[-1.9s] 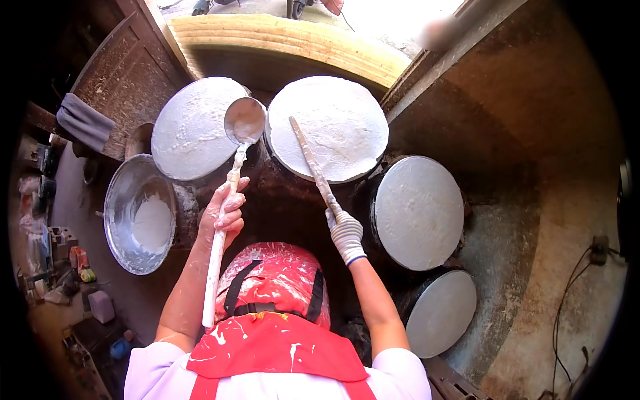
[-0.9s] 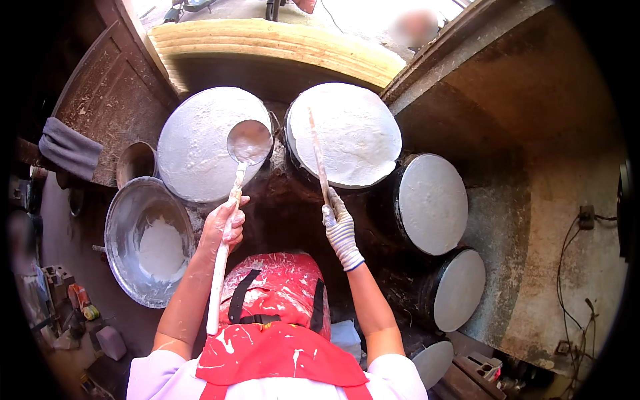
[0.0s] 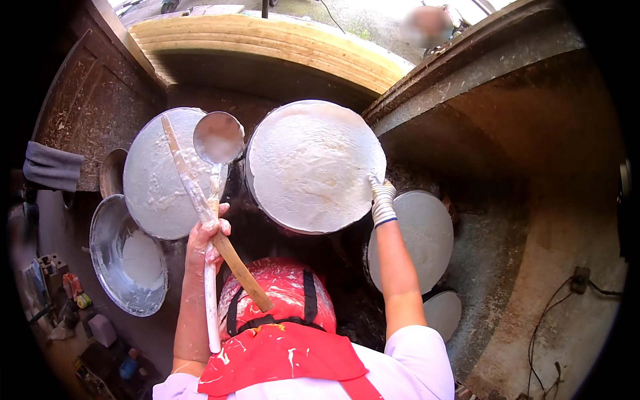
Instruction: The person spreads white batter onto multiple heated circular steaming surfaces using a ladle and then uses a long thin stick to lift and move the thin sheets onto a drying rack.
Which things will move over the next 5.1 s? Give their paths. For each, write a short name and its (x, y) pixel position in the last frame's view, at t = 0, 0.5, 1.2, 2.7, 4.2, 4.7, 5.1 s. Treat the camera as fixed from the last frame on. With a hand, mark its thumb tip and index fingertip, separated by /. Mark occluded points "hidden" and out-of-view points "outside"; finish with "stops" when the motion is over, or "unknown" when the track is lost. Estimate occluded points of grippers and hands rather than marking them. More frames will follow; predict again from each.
metal ladle with long white handle: (214, 200) (172, 219) (176, 228) (144, 272) (117, 298) (137, 302) (201, 304)
long flat wooden stick: (212, 222) (171, 239) (173, 247) (154, 272) (146, 291) (128, 302) (197, 309)
thin round white cooked sheet: (317, 166) (370, 143) (319, 174) stops
left hand: (212, 222)/(223, 207) (170, 239)/(184, 223) (174, 246)/(188, 230) (142, 266)/(145, 270) (113, 296)/(121, 292) (130, 304)/(142, 300) (198, 316)/(208, 308)
right hand: (368, 175)/(373, 173) (423, 137)/(430, 136) (310, 167)/(335, 148) (169, 291)/(169, 281) (191, 346)/(188, 332) (160, 340)/(166, 341) (309, 247)/(311, 248)

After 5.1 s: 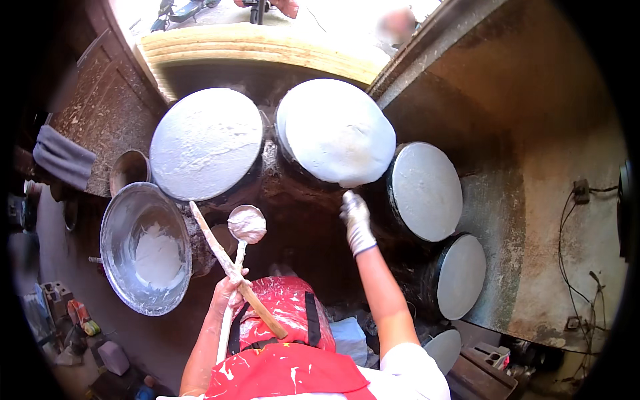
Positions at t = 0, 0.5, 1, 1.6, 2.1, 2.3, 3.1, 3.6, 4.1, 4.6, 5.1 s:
metal ladle with long white handle: (238, 265) (271, 252) (254, 255) (252, 255) (258, 268) (265, 273) (283, 254) (302, 177) (357, 178) (371, 191) (359, 174)
long flat wooden stick: (233, 272) (266, 256) (248, 251) (251, 260) (256, 272) (261, 277) (334, 253) (371, 237) (424, 215) (422, 235) (414, 228)
thin round white cooked sheet: (339, 134) (344, 134) (341, 139) (386, 369) (321, 374) stops
left hand: (235, 278)/(244, 272) (271, 261)/(276, 259) (255, 262)/(261, 262) (249, 253)/(261, 252) (257, 263)/(271, 266) (263, 270)/(277, 271) (288, 250)/(292, 259) (313, 172)/(315, 182) (363, 169)/(371, 182) (371, 182)/(382, 194) (359, 164)/(372, 176)
right hand: (341, 195)/(342, 198) (377, 165)/(376, 170) (372, 174)/(377, 177) (372, 383)/(374, 369) (293, 380)/(290, 379) (293, 387)/(290, 393) (299, 310)/(296, 301) (364, 298)/(379, 284) (408, 280)/(423, 268) (412, 276)/(420, 267) (405, 269)/(412, 259)

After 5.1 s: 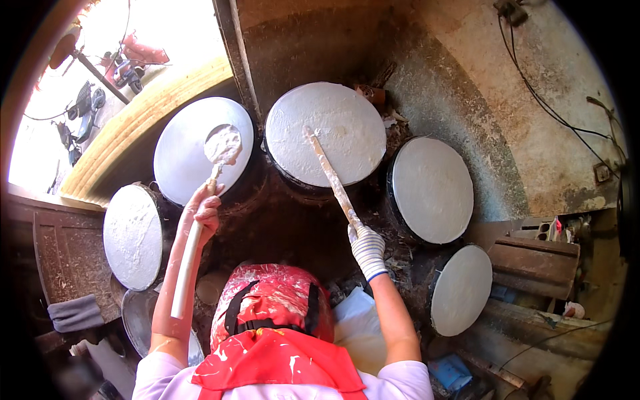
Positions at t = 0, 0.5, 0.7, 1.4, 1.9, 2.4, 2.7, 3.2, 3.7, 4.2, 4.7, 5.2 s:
metal ladle with long white handle: (208, 195) (152, 174) (153, 182) (165, 175) (163, 169) (173, 177) (190, 165) (191, 159) (206, 168) (215, 164) (206, 144) (189, 153)
long flat wooden stick: (335, 182) (331, 176) (335, 174) (347, 160) (319, 160) (331, 168) (257, 170) (240, 178) (244, 176) (241, 189) (246, 171) (226, 139)
left hand: (201, 187)/(222, 186) (148, 168)/(166, 162) (152, 169)/(165, 166) (168, 159)/(180, 162) (161, 154)/(180, 154) (175, 159)/(192, 163) (199, 148)/(203, 157) (198, 152)/(202, 151) (213, 163)/(213, 154) (219, 163)/(216, 149) (210, 145)/(208, 131) (194, 152)/(190, 141)
right hand: (352, 229)/(354, 214) (341, 226)/(346, 212) (341, 222)/(347, 208) (341, 203)/(350, 193) (326, 204)/(331, 190) (332, 211)/(338, 198) (276, 232)/(284, 216) (242, 260)/(251, 241) (247, 235)/(257, 219) (242, 243)/(255, 227) (229, 218)/(242, 208) (216, 177)/(227, 168)

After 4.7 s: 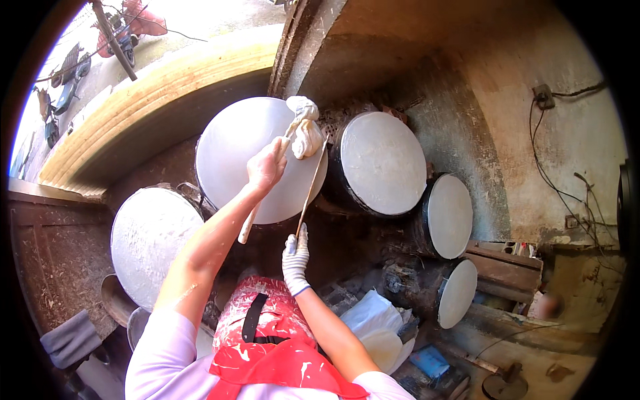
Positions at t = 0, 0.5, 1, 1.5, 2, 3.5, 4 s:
metal ladle with long white handle: (279, 155) (248, 160) (230, 169) (231, 179) (217, 189) (212, 234) (207, 242)
long flat wooden stick: (311, 188) (294, 151) (302, 159) (276, 153) (256, 161) (259, 148) (247, 164)
left hand: (284, 157)/(282, 140) (256, 160)/(249, 144) (238, 167)/(231, 155) (240, 172)/(236, 167) (220, 182)/(223, 186) (213, 230)/(214, 228) (208, 236)/(209, 233)
right hand: (291, 235)/(303, 225) (282, 192)/(292, 182) (287, 198)/(294, 189) (278, 198)/(281, 190) (282, 198)/(281, 190) (305, 162)/(299, 157) (302, 165)/(295, 161)

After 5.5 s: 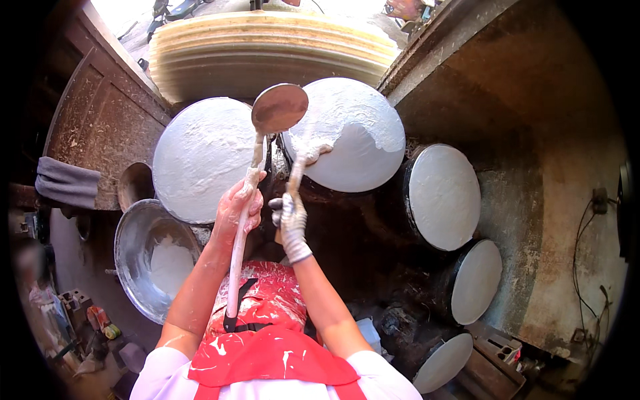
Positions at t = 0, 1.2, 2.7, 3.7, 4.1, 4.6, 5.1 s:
metal ladle with long white handle: (251, 180) (265, 211) (298, 227) (279, 213) (278, 215) (274, 217) (284, 212)
long flat wooden stick: (296, 178) (355, 211) (383, 205) (386, 172) (391, 165) (351, 168) (345, 166)
left hand: (248, 185)/(262, 176) (260, 225)/(273, 216) (290, 236)/(304, 228) (272, 222)/(287, 218) (269, 227)/(284, 221) (265, 227)/(280, 221) (276, 224)/(290, 217)
right hand: (289, 197)/(290, 188) (360, 243)/(348, 250) (395, 237)/(385, 247) (376, 210)/(389, 195) (378, 203)/(385, 193) (347, 214)/(354, 200) (357, 206)/(359, 190)

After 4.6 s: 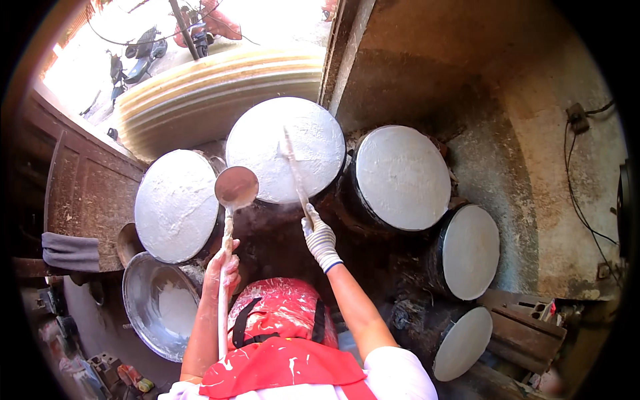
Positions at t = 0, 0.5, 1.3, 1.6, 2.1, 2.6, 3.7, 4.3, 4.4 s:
metal ladle with long white handle: (227, 240) (233, 234) (235, 197) (259, 204) (196, 164) (207, 197) (157, 261) (178, 279) (178, 267)
long flat wooden stick: (298, 178) (290, 179) (329, 197) (285, 201) (274, 210) (306, 161) (249, 273) (257, 281) (291, 257)
left hand: (220, 250)/(235, 242) (227, 246)/(242, 237) (238, 186)/(244, 188) (258, 191)/(264, 196) (193, 144)/(205, 138) (199, 200)/(216, 192) (154, 270)/(165, 257) (175, 291)/(186, 280) (174, 276)/(186, 266)
right hand: (306, 222)/(310, 207) (312, 212)/(310, 196) (346, 233)/(343, 222) (290, 243)/(294, 227) (279, 252)/(287, 238) (310, 198)/(315, 188) (285, 298)/(284, 282) (293, 300)/(286, 287) (325, 297)/(317, 278)

